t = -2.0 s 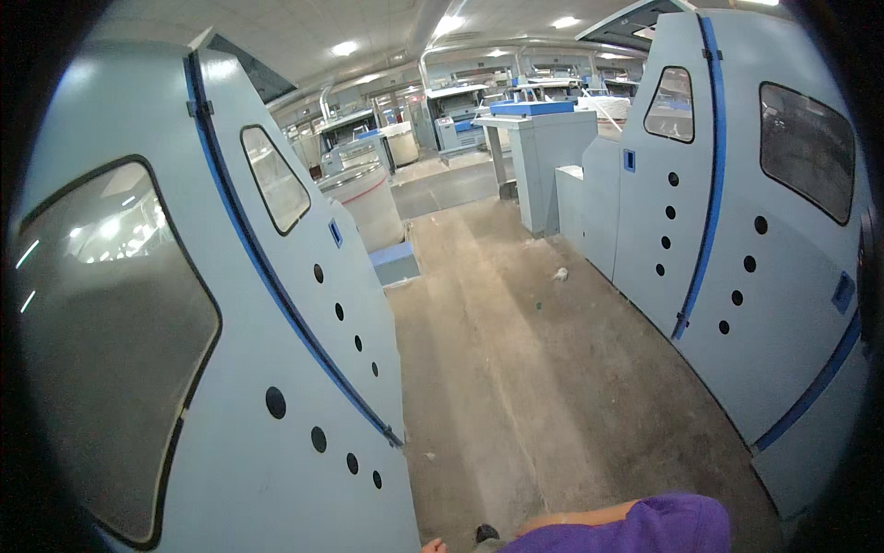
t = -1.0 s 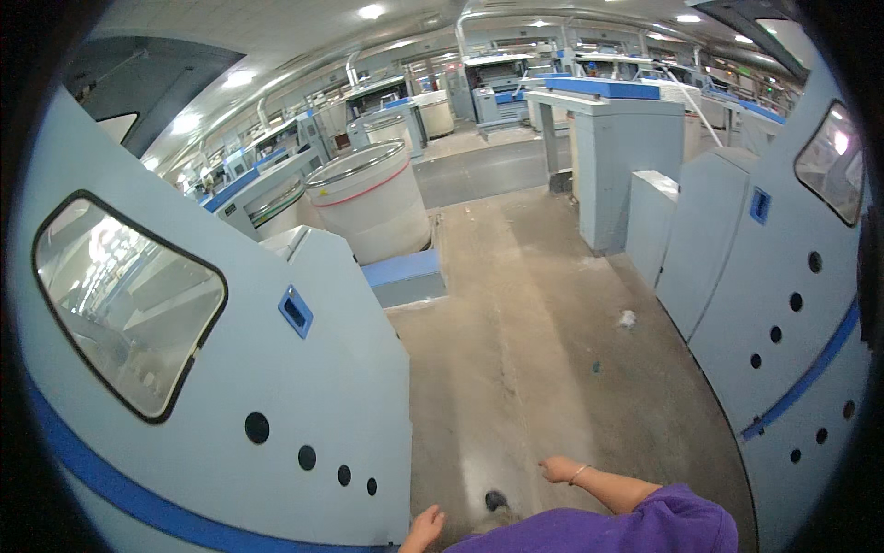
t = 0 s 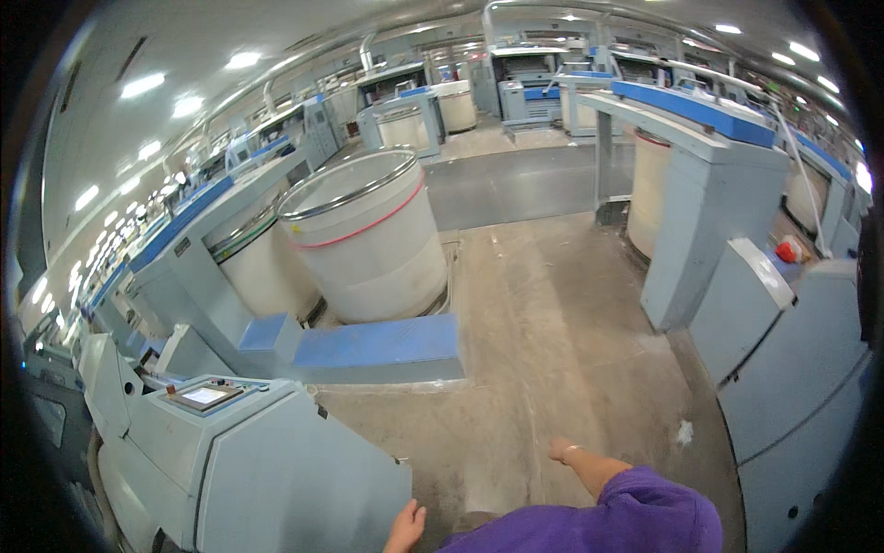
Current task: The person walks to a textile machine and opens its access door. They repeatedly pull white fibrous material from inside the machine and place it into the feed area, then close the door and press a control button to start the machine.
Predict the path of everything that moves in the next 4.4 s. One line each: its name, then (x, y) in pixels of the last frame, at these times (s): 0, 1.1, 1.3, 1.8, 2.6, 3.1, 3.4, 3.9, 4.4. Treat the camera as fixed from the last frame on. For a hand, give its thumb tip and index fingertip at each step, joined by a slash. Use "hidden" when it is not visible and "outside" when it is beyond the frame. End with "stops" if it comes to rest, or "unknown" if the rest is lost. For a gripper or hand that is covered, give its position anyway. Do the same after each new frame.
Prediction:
left hand: (424, 508)/(416, 500) (320, 351)/(318, 354) (303, 359)/(300, 364) (258, 367)/(262, 372) (206, 366)/(209, 371) (204, 384)/(208, 391) (206, 442)/(213, 454) (204, 481)/(213, 491) (178, 449)/(185, 461)
right hand: (555, 454)/(554, 453) (404, 333)/(404, 332) (355, 341)/(353, 343) (327, 355)/(324, 357) (258, 360)/(260, 364) (235, 356)/(235, 359) (169, 383)/(167, 388) (149, 435)/(150, 433) (171, 450)/(167, 445)

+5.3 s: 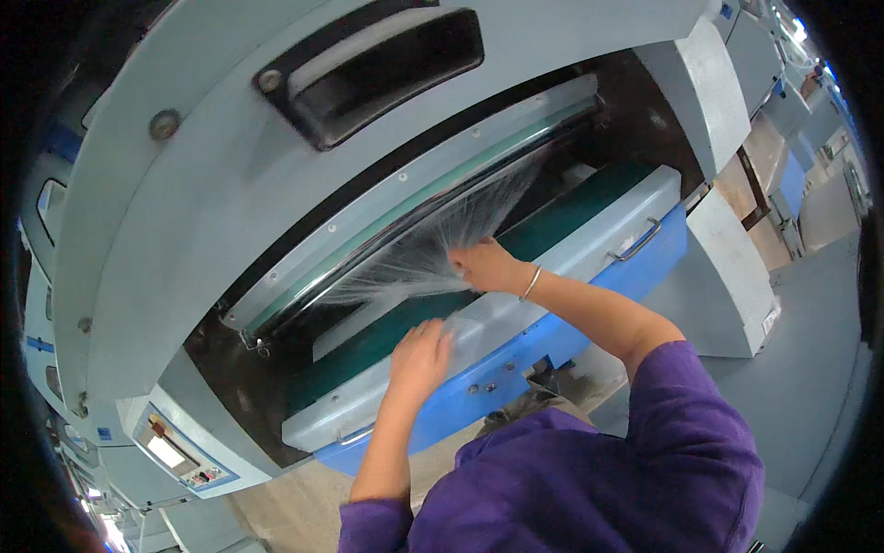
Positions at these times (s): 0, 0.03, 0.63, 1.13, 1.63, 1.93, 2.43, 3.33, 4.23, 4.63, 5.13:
grey hinged cover with metal handles and green belts: (489, 318) (489, 318) (474, 324) (472, 318) (429, 256) (431, 229) stops
white cotton fiber web: (435, 252) (439, 254) (425, 260) (425, 260) (450, 259) (460, 259) (463, 319) (451, 303) (469, 288) (517, 307) (507, 310)
left hand: (452, 332)/(440, 326) (442, 350)/(430, 342) (369, 415)/(363, 404) (369, 412)/(367, 403) (313, 332)/(309, 316) (360, 349)/(354, 330) (437, 277)/(419, 293) (434, 296)/(418, 304) (435, 288)/(429, 296) (504, 270)/(496, 266) (505, 325)/(508, 317)
right hand: (461, 264)/(461, 264) (464, 269)/(465, 269) (471, 297)/(466, 278) (478, 287)/(468, 264) (431, 212)/(425, 192) (457, 266)/(469, 252) (497, 373)/(483, 369) (461, 351)/(456, 346) (478, 333)/(475, 330) (550, 341)/(534, 330) (465, 294)/(450, 287)

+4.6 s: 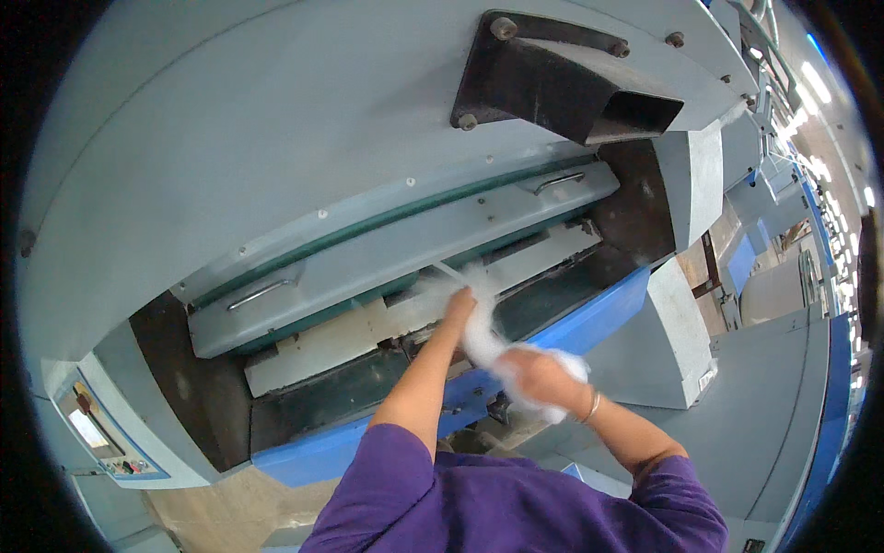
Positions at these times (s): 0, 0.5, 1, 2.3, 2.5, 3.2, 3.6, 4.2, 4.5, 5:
white cotton fiber web: (482, 335) (470, 336) (477, 332) (536, 317) (536, 317) (489, 328) (524, 331) (459, 318) (486, 316) (508, 338)
left hand: (470, 296)/(462, 292) (468, 350)/(471, 343) (435, 297)/(401, 292) (503, 302)/(501, 306) (516, 335)/(511, 334) (419, 321)/(415, 328) (475, 272)/(478, 270) (499, 368)/(497, 361) (420, 295)/(424, 301) (477, 324)/(475, 322)
right hand: (519, 371)/(505, 359) (430, 313)/(416, 303) (450, 367)/(442, 357) (615, 347)/(616, 338) (538, 269)/(548, 253) (497, 335)/(479, 334) (569, 349)/(560, 343) (458, 329)/(456, 320) (516, 325)/(502, 340) (535, 274)/(543, 269)

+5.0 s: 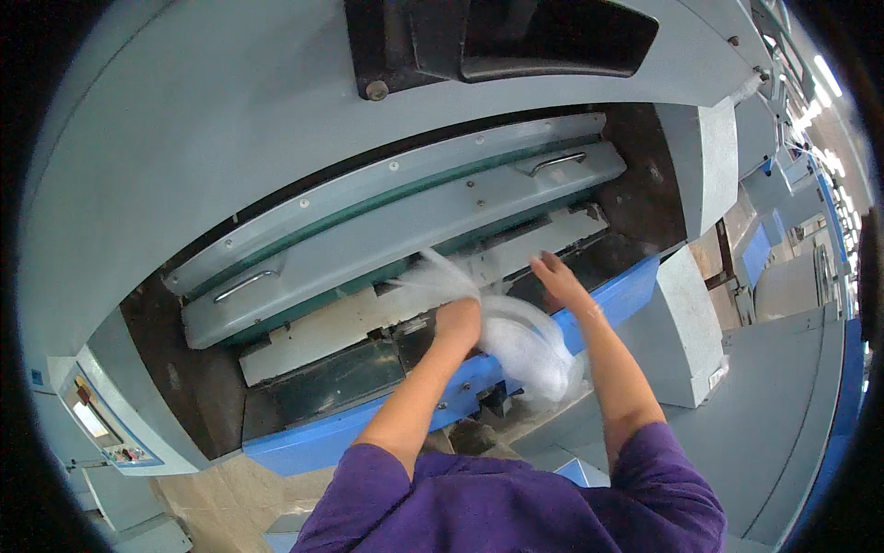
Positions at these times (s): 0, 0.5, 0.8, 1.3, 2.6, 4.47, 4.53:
white cotton fiber web: (504, 329) (470, 317) (499, 312) (504, 329) (526, 337) (511, 311) (511, 310)
left hand: (472, 313)/(470, 312) (465, 373)/(469, 357) (418, 271)/(433, 275) (506, 336)/(501, 322) (482, 287)/(478, 283) (488, 346)/(482, 328) (455, 302)/(452, 296)
right hand: (533, 262)/(544, 256) (461, 298)/(444, 298) (530, 318)/(516, 298) (561, 284)/(562, 274) (602, 372)/(601, 361) (534, 341)/(539, 346) (551, 358)/(552, 362)

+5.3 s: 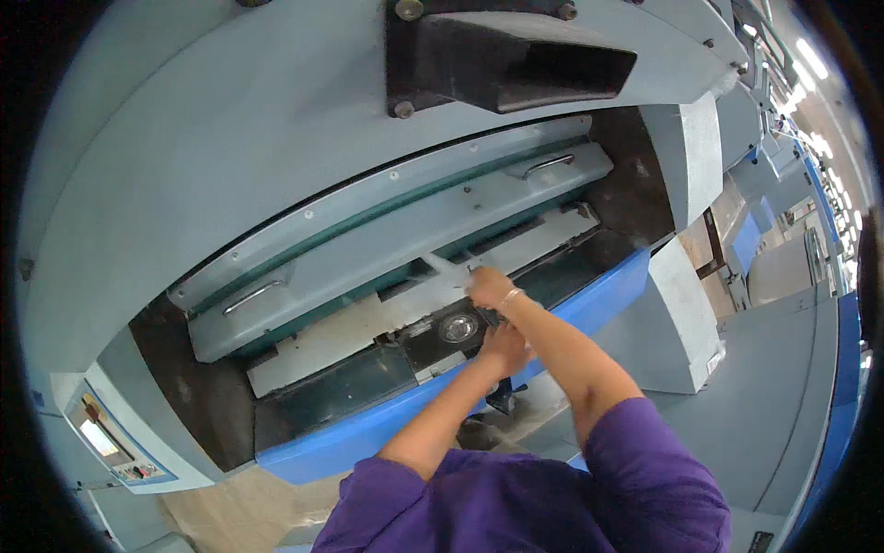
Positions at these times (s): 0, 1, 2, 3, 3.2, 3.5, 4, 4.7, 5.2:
white cotton fiber web: (456, 275) (485, 288) (512, 275) (467, 280) (464, 279) (459, 304) (447, 301) stops
left hand: (526, 350)/(522, 327) (501, 263)/(494, 248) (502, 262)/(506, 272) (526, 371)/(506, 364) (519, 390)/(501, 378) (498, 413)/(485, 406) (458, 441)/(442, 429) (379, 448)/(377, 446) (246, 496)/(256, 501)
right hand: (460, 292)/(474, 281) (518, 270)/(512, 245) (540, 282)/(535, 270) (457, 328)/(460, 326) (454, 334)/(460, 328) (463, 284)/(460, 284) (543, 311)/(533, 308) (484, 468)/(485, 458) (494, 466)/(496, 461)

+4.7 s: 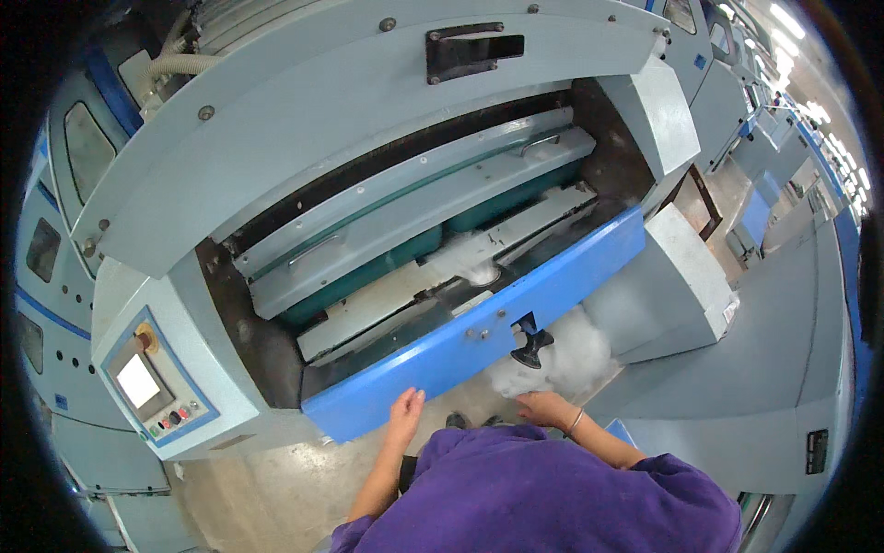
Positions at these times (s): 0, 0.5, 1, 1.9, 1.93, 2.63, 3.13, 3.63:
left hand: (420, 395)/(418, 397) (286, 446)/(295, 452) (159, 434)/(164, 431) (157, 428)/(157, 421) (158, 427)/(158, 422) (153, 430)/(160, 427) (156, 434)/(159, 426) (208, 406)/(212, 397)
right hand: (520, 413)/(520, 404) (531, 428)/(533, 425) (522, 425)/(525, 421) (508, 457)/(513, 456) (509, 457)/(514, 456) (503, 458)/(508, 458) stops

